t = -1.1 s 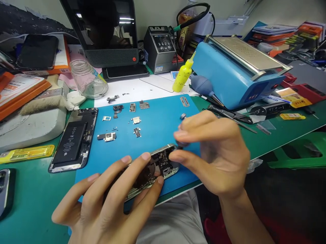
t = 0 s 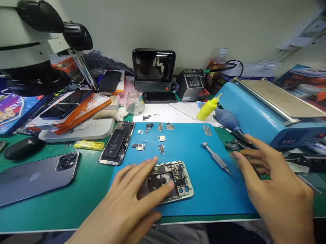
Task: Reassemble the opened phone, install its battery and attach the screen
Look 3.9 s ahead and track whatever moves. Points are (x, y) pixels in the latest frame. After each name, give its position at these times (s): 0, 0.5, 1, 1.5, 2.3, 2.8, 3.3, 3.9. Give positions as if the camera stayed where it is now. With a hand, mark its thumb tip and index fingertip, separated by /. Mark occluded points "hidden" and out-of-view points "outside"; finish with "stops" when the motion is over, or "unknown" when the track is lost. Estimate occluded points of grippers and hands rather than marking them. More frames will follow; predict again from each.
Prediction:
opened phone chassis: (164, 183) (168, 188) (184, 167) (189, 170) stops
small metal bracket: (161, 149) (161, 149) (161, 149) (163, 151) (160, 159) (155, 163) stops
left hand: (149, 201)/(171, 184) (152, 201)/(153, 164) (207, 195)/(177, 153) (157, 148)/(163, 148) (159, 162)/(156, 160) (142, 165)/(149, 163) (157, 162)/(154, 163) (131, 164)/(140, 160)
right hand: (238, 153)/(242, 135) (227, 162)/(226, 148) (226, 161)/(224, 146) (229, 164)/(222, 151) (228, 164)/(223, 151) (230, 166)/(224, 152) (226, 167)/(222, 151) unknown

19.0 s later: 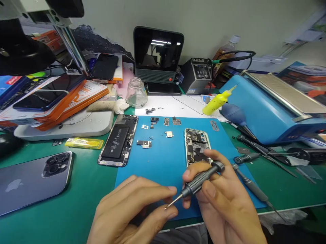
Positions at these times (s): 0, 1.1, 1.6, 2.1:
opened phone chassis: (198, 150) (201, 160) stops
dark grey precision screwdriver: (199, 182) (234, 175) (231, 179) (251, 178)
left hand: (172, 205)/(176, 192) (188, 208)/(194, 184) stops
right hand: (209, 173)/(207, 153) (216, 173)/(241, 151) (219, 184)/(257, 165) (234, 172)/(273, 153)

